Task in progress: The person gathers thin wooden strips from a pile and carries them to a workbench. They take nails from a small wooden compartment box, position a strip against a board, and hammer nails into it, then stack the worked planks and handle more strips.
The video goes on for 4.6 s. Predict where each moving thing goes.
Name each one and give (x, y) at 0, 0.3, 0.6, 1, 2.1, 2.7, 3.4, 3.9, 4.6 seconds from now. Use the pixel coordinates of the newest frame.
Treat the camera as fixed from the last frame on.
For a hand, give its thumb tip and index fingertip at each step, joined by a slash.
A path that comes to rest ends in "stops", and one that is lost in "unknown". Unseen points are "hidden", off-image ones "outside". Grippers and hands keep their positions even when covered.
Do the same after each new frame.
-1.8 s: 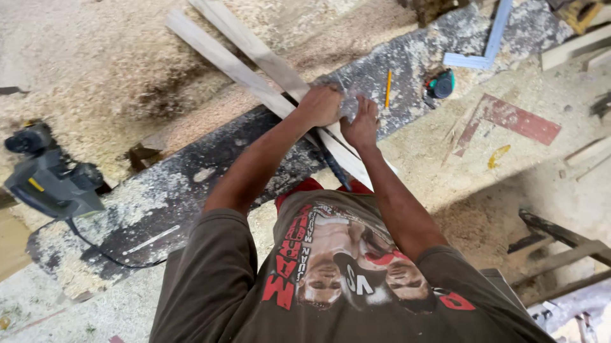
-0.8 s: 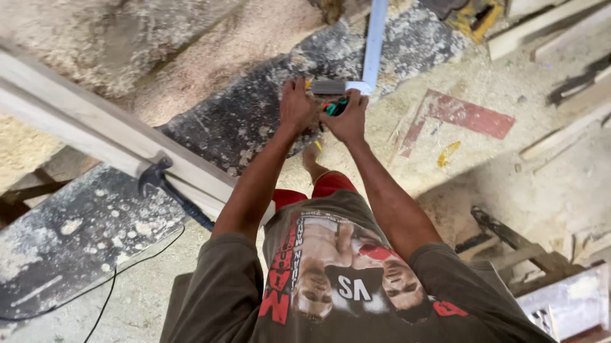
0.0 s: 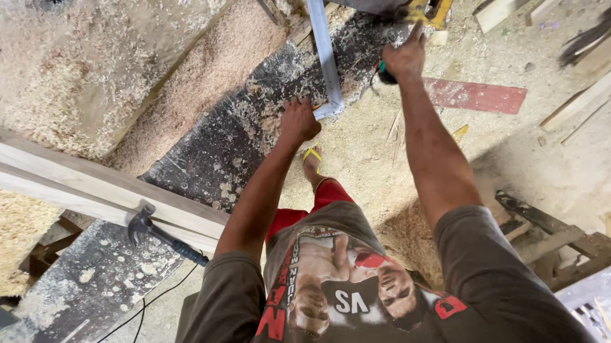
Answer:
yellow pencil: (321, 102) (342, 99) (346, 109) (333, 164) (528, 304) (575, 336) outside hidden hidden
green and black tape measure: (386, 71) (400, 63) (389, 120) (375, 189) hidden hidden outside stops
metal try square: (327, 59) (340, 48) (335, 48) (338, 111) (571, 297) (601, 333) outside stops
hand saw with yellow handle: (401, 8) (382, 6) (373, 22) (364, 82) (569, 296) (572, 318) (568, 302) (549, 313) (549, 313)
left hand: (313, 121)/(308, 105) (344, 112)/(337, 104) (354, 119)/(338, 106) (344, 178)/(332, 164) (514, 309)/(520, 298) outside/(567, 330) outside/(609, 342) outside outside
right hand: (386, 41)/(408, 27) (395, 34)/(415, 10) (389, 65)/(397, 60) (378, 163)/(383, 163) (520, 334)/(520, 337) outside outside outside outside

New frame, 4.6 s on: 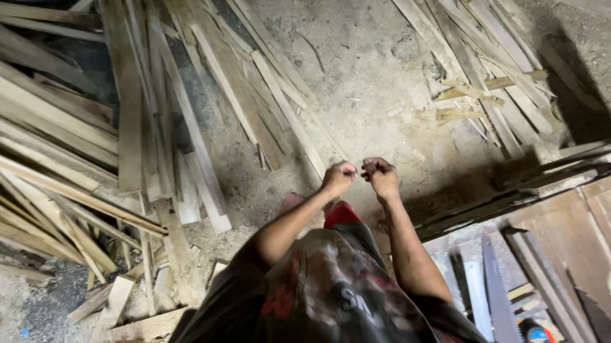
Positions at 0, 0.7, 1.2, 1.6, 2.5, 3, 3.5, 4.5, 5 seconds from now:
left hand: (358, 173)/(356, 171) (430, 65)/(429, 66) outside outside outside outside outside outside outside
right hand: (367, 163)/(364, 162) (442, 60)/(439, 61) outside outside outside outside outside outside outside

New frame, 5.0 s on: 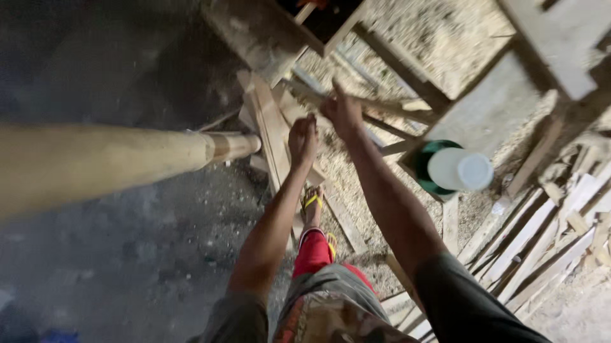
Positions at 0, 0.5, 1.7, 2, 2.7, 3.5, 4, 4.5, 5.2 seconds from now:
wooden compartment box: (320, 17) (320, 32) outside outside outside (398, 240) (405, 232) (403, 263) outside
orange-handled blue paintbrush: hidden (324, 38) (324, 38) outside outside (503, 243) (502, 167) (493, 189) hidden
left hand: (312, 117)/(315, 127) (308, 105)/(313, 111) outside outside outside (405, 280)/(397, 266) (411, 268)/(391, 251) (405, 296)/(388, 279) outside
right hand: (338, 79)/(331, 86) (338, 78)/(337, 84) outside outside outside (483, 266)/(480, 259) (495, 188)/(496, 176) (475, 226)/(478, 216) outside

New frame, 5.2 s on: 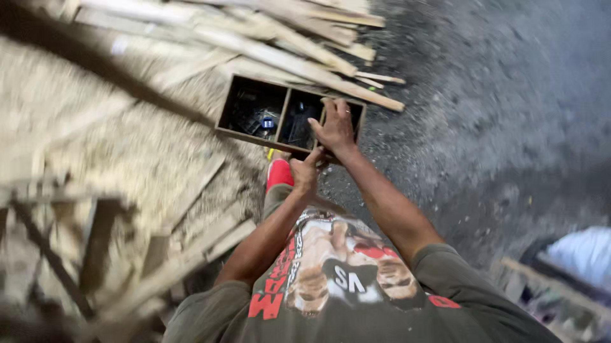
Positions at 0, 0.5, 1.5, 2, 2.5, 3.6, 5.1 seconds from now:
wooden compartment box: (291, 118) (419, 9) outside outside outside outside outside
left hand: (321, 148)/(318, 147) (399, 53)/(391, 52) outside outside outside outside outside
right hand: (312, 122)/(324, 102) (432, 30)/(462, 23) outside outside outside outside outside

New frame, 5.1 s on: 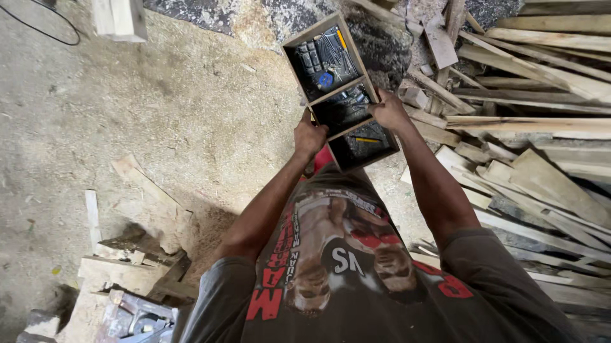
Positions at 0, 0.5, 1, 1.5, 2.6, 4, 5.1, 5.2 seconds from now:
pale mortised wooden plank: (103, 17) (103, 17) (103, 17) (103, 17) outside outside outside outside
pale mortised wooden plank: (129, 19) (129, 19) (129, 19) (129, 19) outside outside outside outside
wooden compartment box: (339, 93) (344, 52) (343, 47) stops
left hand: (323, 127)/(313, 110) (351, 95)/(341, 93) (271, 48)/(266, 43) (129, 22)/(118, 14) (153, 7)/outside (90, 27)/(79, 3) outside outside
right hand: (367, 107)/(367, 88) (375, 47)/(370, 35) (259, 7)/outside outside (206, 9)/(219, 14) (94, 19)/(136, 35) outside outside

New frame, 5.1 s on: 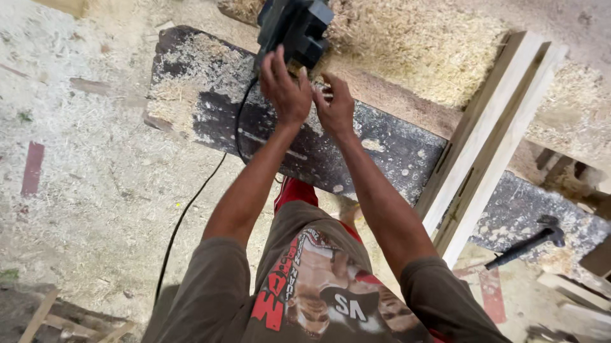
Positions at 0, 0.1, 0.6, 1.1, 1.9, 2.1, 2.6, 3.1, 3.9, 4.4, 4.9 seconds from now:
pale mortised wooden plank: (476, 133) (476, 133) (476, 133) (476, 133) (450, 143) (414, 110) (305, 55) outside (376, 55) (416, 123) (407, 138)
electric hand planer: (294, 29) (294, 18) (244, 67) (190, 98) stops
left hand: (304, 67)/(278, 43) (305, 45)/(275, 19) (252, 92)/(237, 89) (286, 99)/(252, 84) (447, 177)/(430, 150) (422, 146)/(397, 124) (347, 73)/(301, 75) outside/(353, 5) (397, 65)/(361, 52) (399, 186)/(389, 177) (387, 183)/(377, 176)
right hand: (312, 86)/(321, 68) (310, 75)/(319, 57) (257, 116)/(256, 100) (345, 128)/(361, 111) (398, 210)/(427, 204) (387, 189)/(412, 176) (362, 126)/(369, 99) (437, 22)/outside (395, 125)/(412, 108) (415, 142)/(396, 144) (390, 181)/(374, 178)

